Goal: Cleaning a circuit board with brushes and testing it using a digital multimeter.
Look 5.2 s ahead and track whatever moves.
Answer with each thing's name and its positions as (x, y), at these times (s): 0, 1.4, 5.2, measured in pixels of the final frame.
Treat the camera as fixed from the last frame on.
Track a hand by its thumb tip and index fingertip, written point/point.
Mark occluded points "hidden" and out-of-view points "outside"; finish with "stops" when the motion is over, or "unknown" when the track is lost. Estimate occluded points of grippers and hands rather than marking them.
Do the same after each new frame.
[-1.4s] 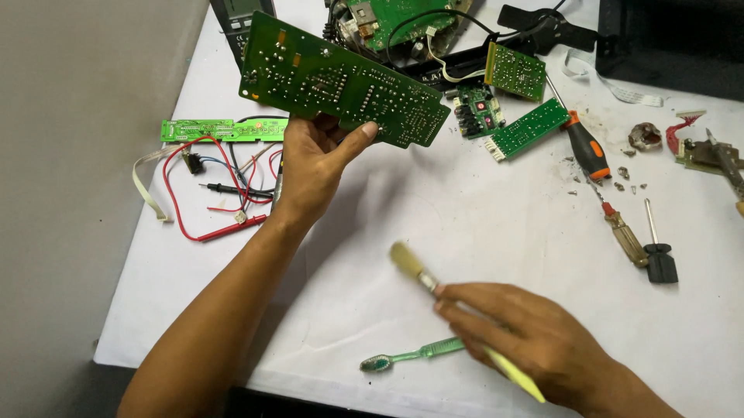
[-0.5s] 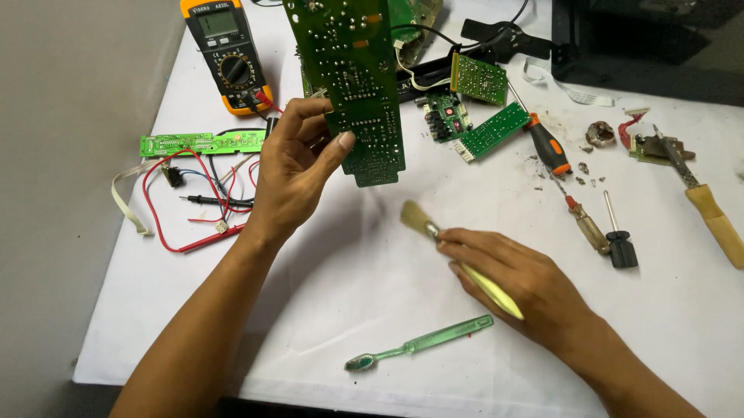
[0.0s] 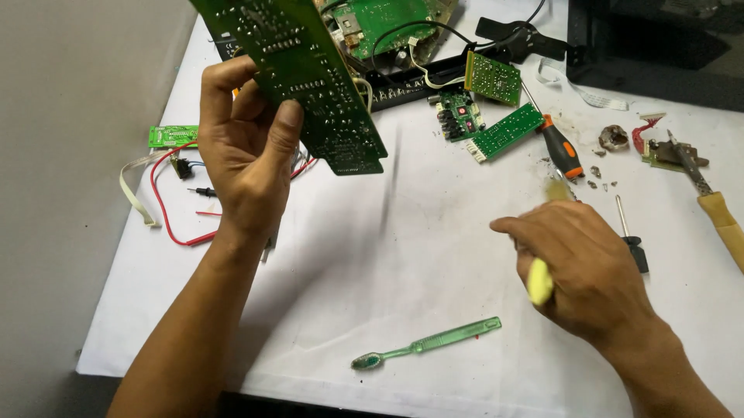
large dark green circuit board: (300, 64) (387, 129) (464, 231)
yellow-handled paintbrush: (546, 250) (494, 223) (590, 276)
black desoldering pump: (270, 242) (270, 242) (278, 180)
red multimeter probe: (202, 239) (202, 239) (272, 198)
left hand: (293, 105)/(263, 73) (356, 152)/(361, 138) (281, 202)/(254, 197)
right hand: (526, 239)/(497, 226) (540, 234)/(522, 224) (605, 305)/(598, 278)

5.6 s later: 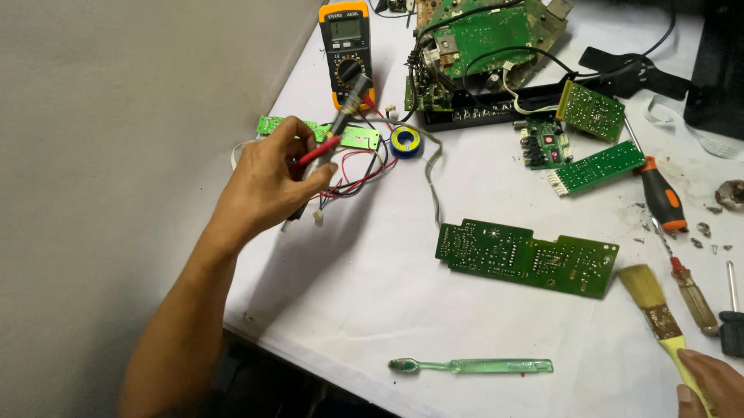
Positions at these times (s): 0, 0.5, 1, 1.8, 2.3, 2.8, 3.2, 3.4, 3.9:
yellow-handled paintbrush: (672, 344) (673, 344) (680, 352) (667, 347) (658, 344) (652, 334) stops
black desoldering pump: (331, 142) (367, 123) (537, 150) (511, 156) stops
red multimeter probe: (319, 151) (345, 135) (512, 152) (310, 184) (319, 180) (416, 250) (426, 347) (436, 363) (67, 142)
black multimeter probe: hidden hidden (312, 182) (333, 189) (348, 193) (395, 251) (439, 305) (434, 298) (361, 294)
narrow green circuit board with ribbon cable: (320, 132) (320, 132) (320, 132) (320, 132) (316, 141) (312, 156) (322, 169) stops
potentiometer with wires: (287, 160) (287, 160) (287, 160) (317, 191) (338, 212) (412, 267) (423, 284) (424, 281) (389, 275)
left hand: (328, 171)/(307, 158) (358, 144)/(359, 129) (520, 167)/(526, 144) (310, 186)/(318, 179) (325, 193)/(338, 182) (415, 252)/(438, 243) (412, 325)/(438, 321) (416, 337)/(438, 335) (62, 148)/(134, 129)

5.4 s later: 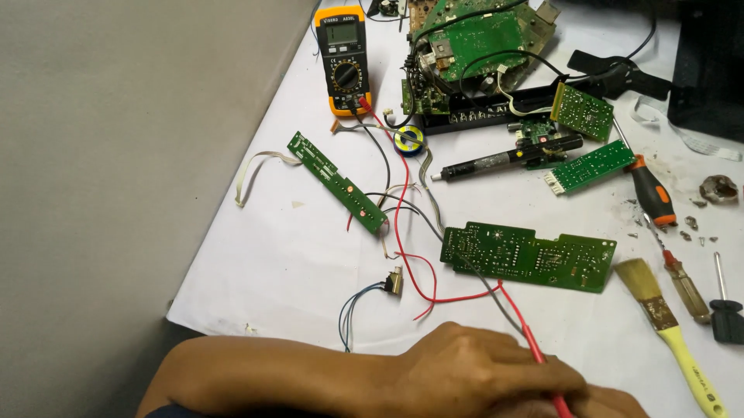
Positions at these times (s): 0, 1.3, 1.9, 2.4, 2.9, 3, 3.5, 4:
red multimeter probe: (546, 374) (573, 298) (707, 325) (553, 417) (721, 362) (727, 346) (732, 244) (708, 185)
black multimeter probe: hidden hidden (520, 354) (564, 358) (486, 306) (478, 294) (444, 240) (445, 198)
left hand: (554, 403)/(578, 381) (558, 331)/(579, 310) (511, 358)/(558, 346) (588, 312)/(623, 284) (533, 358)/(526, 310) (513, 309)/(537, 283) (472, 263)/(518, 230) (468, 212)/(489, 207)

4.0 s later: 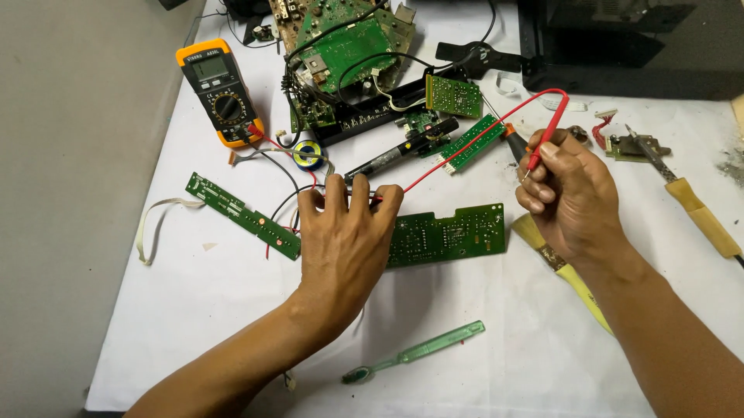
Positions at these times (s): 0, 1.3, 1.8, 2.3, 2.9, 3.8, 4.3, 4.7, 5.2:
large dark green circuit board: (432, 237) (432, 195) (435, 183) (434, 182) (431, 182) (421, 205) stops
red multimeter probe: (545, 137) (520, 157) (539, 159) (522, 175) (515, 175) (513, 191) (508, 191) stops
black multimeter probe: (349, 200) (309, 196) (298, 196) (305, 192) (319, 187) (303, 168) (314, 174) stops
left hand: (360, 209)/(376, 200) (383, 234)/(386, 169) (381, 209)/(371, 149) (271, 133)/(278, 127) (286, 148)/(292, 148) (282, 148)/(292, 160) (335, 178)/(324, 173) (329, 175)/(312, 173) (331, 177)/(315, 174)
right hand: (544, 148)/(536, 145) (487, 189)/(501, 177) (521, 161)/(513, 142) (531, 164)/(500, 158) (505, 177)/(490, 162) (503, 193)/(487, 181) (496, 193)/(482, 182) stops

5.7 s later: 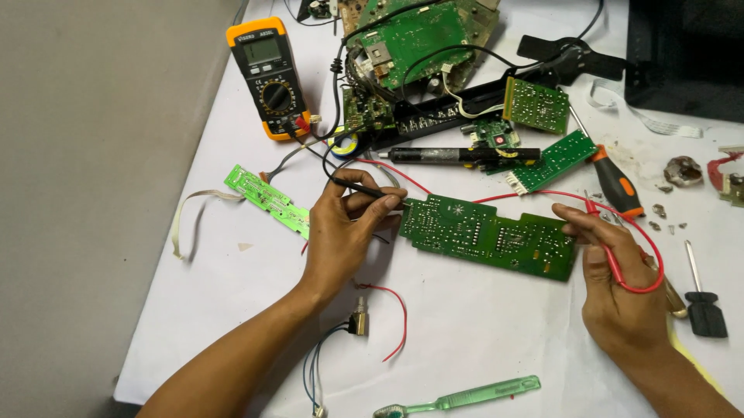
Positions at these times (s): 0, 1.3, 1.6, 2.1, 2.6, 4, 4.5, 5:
red multimeter probe: (604, 242) (580, 257) (568, 261) (569, 256) (569, 256) (538, 250) stops
black multimeter probe: (366, 189) (371, 193) (377, 198) stops
left hand: (392, 196)/(373, 190) (396, 202)/(379, 193) (402, 208)/(384, 198) stops
right hand: (594, 245)/(575, 216) (561, 256)/(558, 241) (547, 263)/(547, 246) (549, 255)/(543, 244) (549, 256)/(542, 243) (526, 252)/(520, 241) stops

